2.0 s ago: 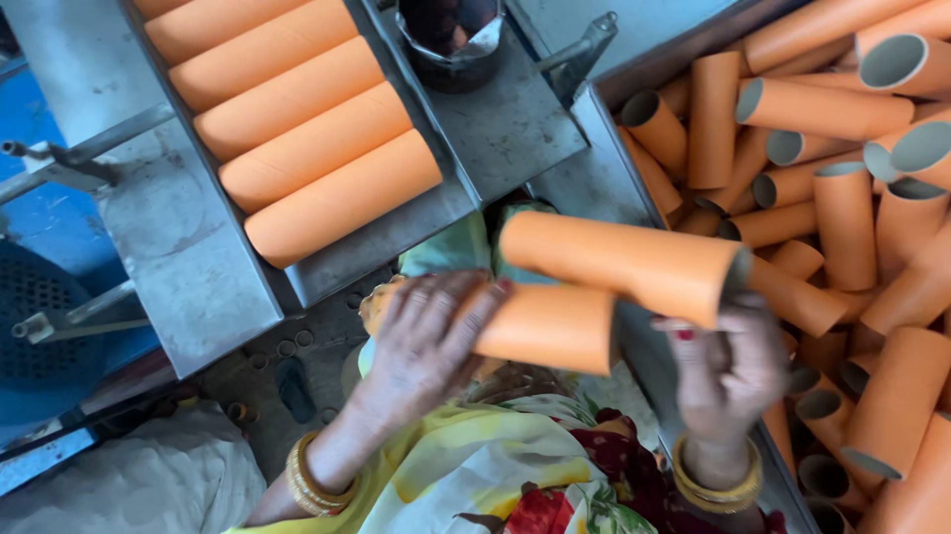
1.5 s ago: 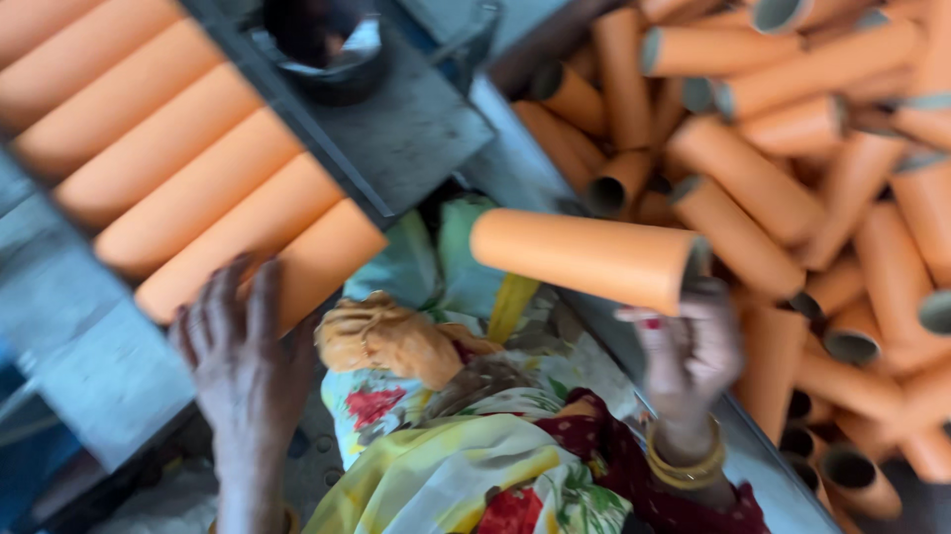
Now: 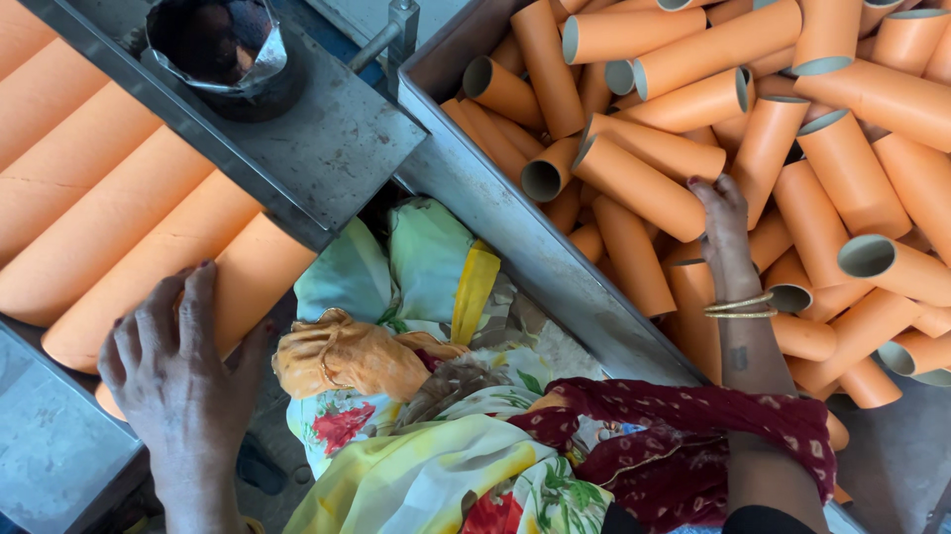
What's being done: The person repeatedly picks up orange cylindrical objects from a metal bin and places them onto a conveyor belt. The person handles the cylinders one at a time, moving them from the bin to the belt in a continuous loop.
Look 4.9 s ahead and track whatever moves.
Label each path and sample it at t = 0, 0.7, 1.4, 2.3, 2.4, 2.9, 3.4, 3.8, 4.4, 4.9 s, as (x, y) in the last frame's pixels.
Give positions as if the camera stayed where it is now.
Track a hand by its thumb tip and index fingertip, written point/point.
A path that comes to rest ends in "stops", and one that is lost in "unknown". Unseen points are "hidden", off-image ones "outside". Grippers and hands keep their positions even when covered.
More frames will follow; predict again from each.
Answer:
orange cardboard tube: (223, 297) (79, 273) stops
orange cardboard tube: (639, 188) (502, 305) (228, 318) (54, 234) stops
orange cardboard tube: (657, 148) (541, 207) (585, 174) (324, 366) (270, 347) (217, 328) (154, 278) stops
orange cardboard tube: hidden hidden (572, 219) (440, 324) (423, 330) (419, 337) (338, 345) (231, 311) (215, 301) (134, 249)
orange cardboard tube: hidden hidden hidden hidden hidden hidden hidden (631, 248) (679, 213) (684, 268)
left hand: (268, 321)/(202, 271) (481, 397)/(498, 370) (270, 338)/(240, 272) (367, 401)/(338, 307) (320, 367)/(273, 283) (306, 337)/(253, 278) (387, 373)/(340, 294) (283, 326)/(212, 270) (271, 321)/(202, 259) (261, 348)/(173, 297)
right hand: (692, 180)/(694, 173) (656, 236)/(661, 228) (661, 220)/(672, 210) (488, 346)/(481, 342) (494, 338)/(484, 330) (478, 355)/(468, 353) (567, 252)/(561, 219) (617, 243)/(653, 186) (673, 204)/(716, 136) (710, 296)/(777, 239)

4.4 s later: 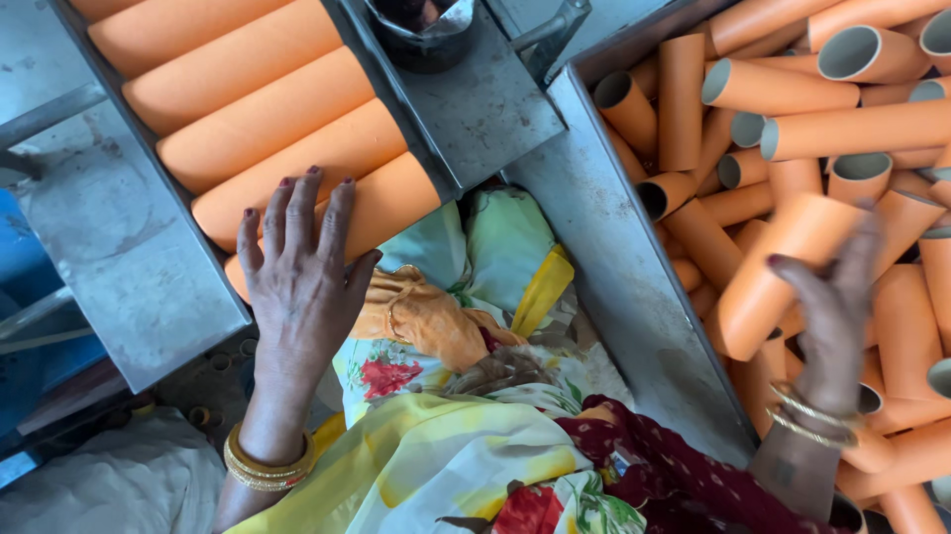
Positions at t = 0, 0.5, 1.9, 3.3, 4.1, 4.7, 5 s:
orange cardboard tube: (342, 223) outside stops
orange cardboard tube: (788, 274) (811, 313) outside stops
orange cardboard tube: hidden hidden (861, 306) (228, 60) stops
orange cardboard tube: hidden hidden outside (341, 182) (226, 48) stops
orange cardboard tube: hidden hidden (767, 225) (728, 218) (442, 270) (261, 100) (261, 100)
orange cardboard tube: hidden hidden (819, 178) (772, 202) (557, 319) (567, 318) (439, 271)
left hand: (372, 258)/(342, 182) (373, 276)/(326, 204) (428, 288)/(410, 207) (347, 237)/(316, 170) (431, 319)/(447, 237) (506, 375)/(502, 272) (435, 323)/(427, 228)
right hand: (774, 266)/(839, 213) (809, 361)/(894, 326) (835, 347)/outside (747, 237)/(777, 231) (571, 336)/(568, 331) (564, 361)/(569, 353) (667, 206)/(667, 181)

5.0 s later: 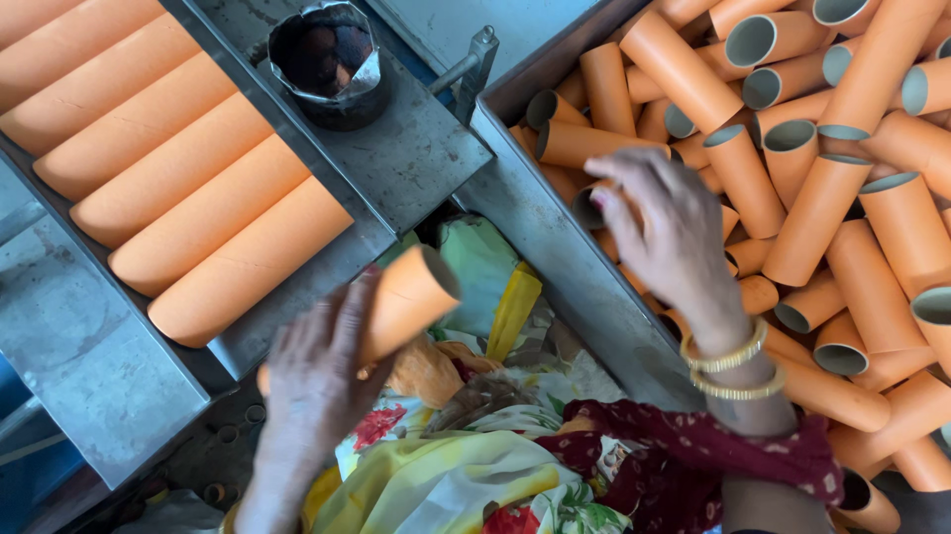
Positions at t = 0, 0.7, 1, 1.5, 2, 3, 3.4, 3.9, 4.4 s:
orange cardboard tube: (371, 314) (284, 297) (253, 277) (183, 205) stops
orange cardboard tube: hidden hidden hidden (649, 209) (449, 403) (224, 254) stops
orange cardboard tube: hidden hidden hidden (714, 162) (531, 442) (515, 396) (306, 303) (286, 273) (280, 266)
left hand: (398, 357)/(369, 269) (332, 316)/(292, 253) (331, 314)/(289, 251) (349, 336)/(314, 280) (478, 414)/(482, 299) (488, 433)/(490, 329) (350, 334)/(300, 262) (319, 318)/(268, 258) (306, 322)/(255, 264)
right hand: (599, 208)/(594, 185) (588, 199)/(562, 178) (575, 196)/(552, 172) (729, 190)/(723, 176) (621, 396)/(623, 372) (588, 342)/(561, 341) (600, 174)/(593, 143) (538, 153)/(533, 133) (568, 163)/(553, 149)

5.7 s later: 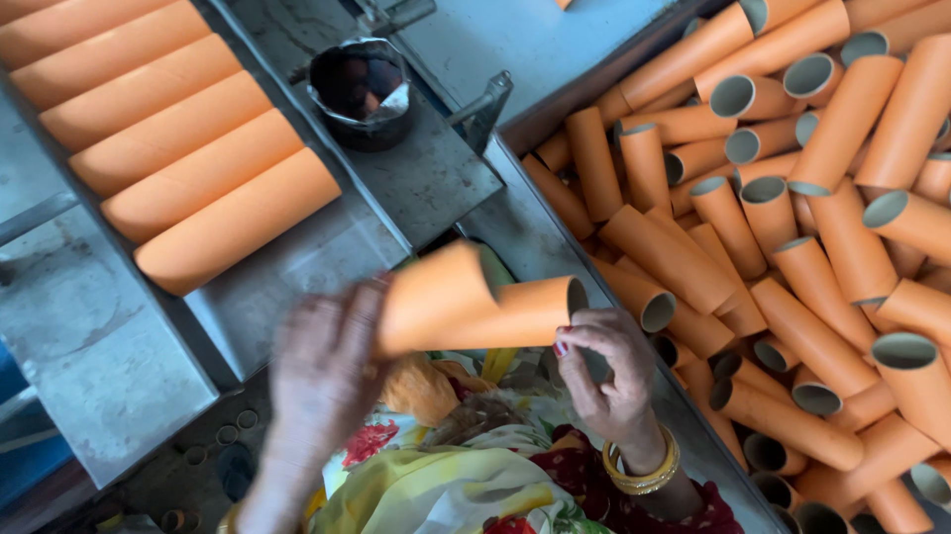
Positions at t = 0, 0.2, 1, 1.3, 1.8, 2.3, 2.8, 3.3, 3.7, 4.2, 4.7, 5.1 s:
orange cardboard tube: (401, 309) (285, 252) (264, 186) stops
orange cardboard tube: (513, 314) (530, 289) (377, 252) (343, 240) (328, 241) (277, 195) stops
orange cardboard tube: (666, 258) (666, 258) (666, 258) (669, 235) (600, 182) (704, 222) (424, 314) (320, 159) stops
orange cardboard tube: hidden hidden (704, 246) (700, 233) (702, 176) (761, 164) (482, 361) (504, 323) (378, 295) (280, 246) (297, 243) (197, 138)
orange cardboard tube: hidden hidden hidden hidden hidden hidden hidden (628, 242) (671, 215) (724, 183) (775, 152) (521, 344)
orange cardboard tube: hidden hidden hidden hidden hidden hidden (587, 219) (587, 219) (587, 219) (577, 217) (741, 218) (529, 417)
left hand: (390, 360)/(379, 280) (289, 305)/(245, 226) (346, 306)/(313, 239) (302, 288)/(273, 244) (299, 274)/(266, 233) (334, 297)/(299, 247) (422, 371)/(403, 276) (427, 362)/(408, 277) (392, 341)/(380, 259) (294, 279)/(248, 220) (314, 275)/(275, 216) (453, 397)/(448, 295)
right hand: (566, 341)/(575, 334) (593, 330)/(600, 321) (744, 320)/(787, 291) (705, 292)/(748, 258) (680, 197)/(692, 178) (796, 240)/(799, 235) (524, 367)/(512, 369) (562, 351)/(549, 355) (644, 291)/(625, 276) (629, 278)/(608, 251) (773, 244)/(785, 235) (583, 400)/(575, 395)

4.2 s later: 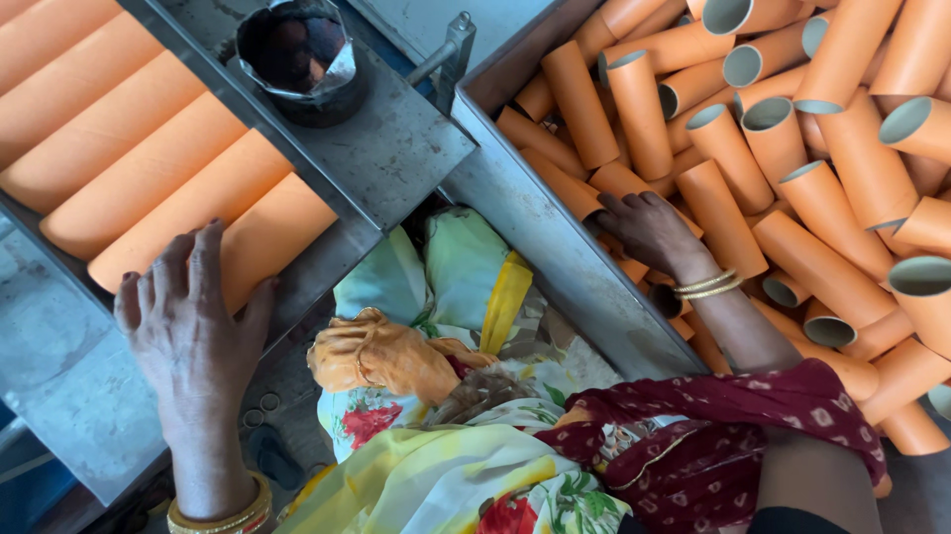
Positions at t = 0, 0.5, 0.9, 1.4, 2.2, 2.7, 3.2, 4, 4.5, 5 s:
orange cardboard tube: (245, 255) (256, 254) (118, 161) stops
orange cardboard tube: (714, 136) (770, 95) (475, 351) (268, 265) (159, 203) stops
orange cardboard tube: (565, 185) (735, 173) (507, 413) (481, 325) (345, 286) (259, 255) (129, 199) stops
orange cardboard tube: hidden hidden hidden (647, 198) (647, 198) (633, 205) (678, 169) (246, 266) (241, 272) (211, 272)
orange cardboard tube: hidden hidden hidden (582, 108) (582, 108) (582, 108) (582, 108) (582, 108) (570, 133) (664, 61)
orange cardboard tube: hidden hidden hidden hidden hidden hidden hidden (600, 149) (616, 133) (787, 43)
left hand: (270, 285)/(211, 232) (285, 280)/(234, 225) (434, 395)/(418, 292) (300, 302)/(239, 246) (358, 332)/(315, 248) (285, 289)/(231, 234) (430, 345)/(409, 273) (271, 311)/(208, 258) (262, 310)/(198, 262) (244, 303)/(187, 261)
right hand: (627, 243)/(604, 216) (775, 195)/(789, 185) (573, 382)/(564, 379) (532, 327)/(511, 308) (655, 242)/(656, 214) (658, 259)/(672, 205) (701, 236)/(756, 179) (610, 222)/(626, 165) (615, 164)/(619, 149) (764, 97)/(770, 73)

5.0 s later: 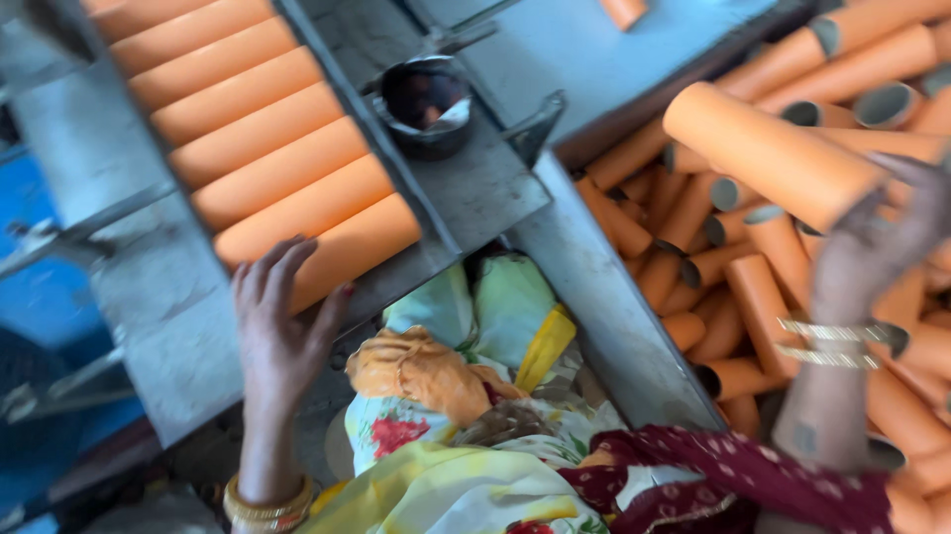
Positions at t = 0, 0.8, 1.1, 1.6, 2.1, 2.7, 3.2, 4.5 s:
orange cardboard tube: (334, 255) (328, 191) stops
orange cardboard tube: (773, 153) (350, 242) (390, 229) (397, 211) (370, 226) (422, 195) stops
orange cardboard tube: (877, 156) (383, 294) (400, 285) (411, 268) (392, 273) (435, 238) stops
orange cardboard tube: hidden hidden hidden hidden (607, 218) (742, 154) (401, 278) hidden
left hand: (344, 289)/(311, 243) (389, 334)/(353, 255) (390, 334)/(348, 259) (382, 320)/(342, 264) (358, 303)/(323, 256) (389, 327)/(358, 270) (406, 326)/(370, 248) (485, 404)/(504, 325)
right hand: (847, 200)/(856, 179) (445, 247)/(430, 232) (627, 199)/(624, 179) (591, 224)/(605, 196) (586, 232)/(599, 219) (685, 186)/(715, 147) (634, 189)/(644, 156) (535, 427)/(548, 349)

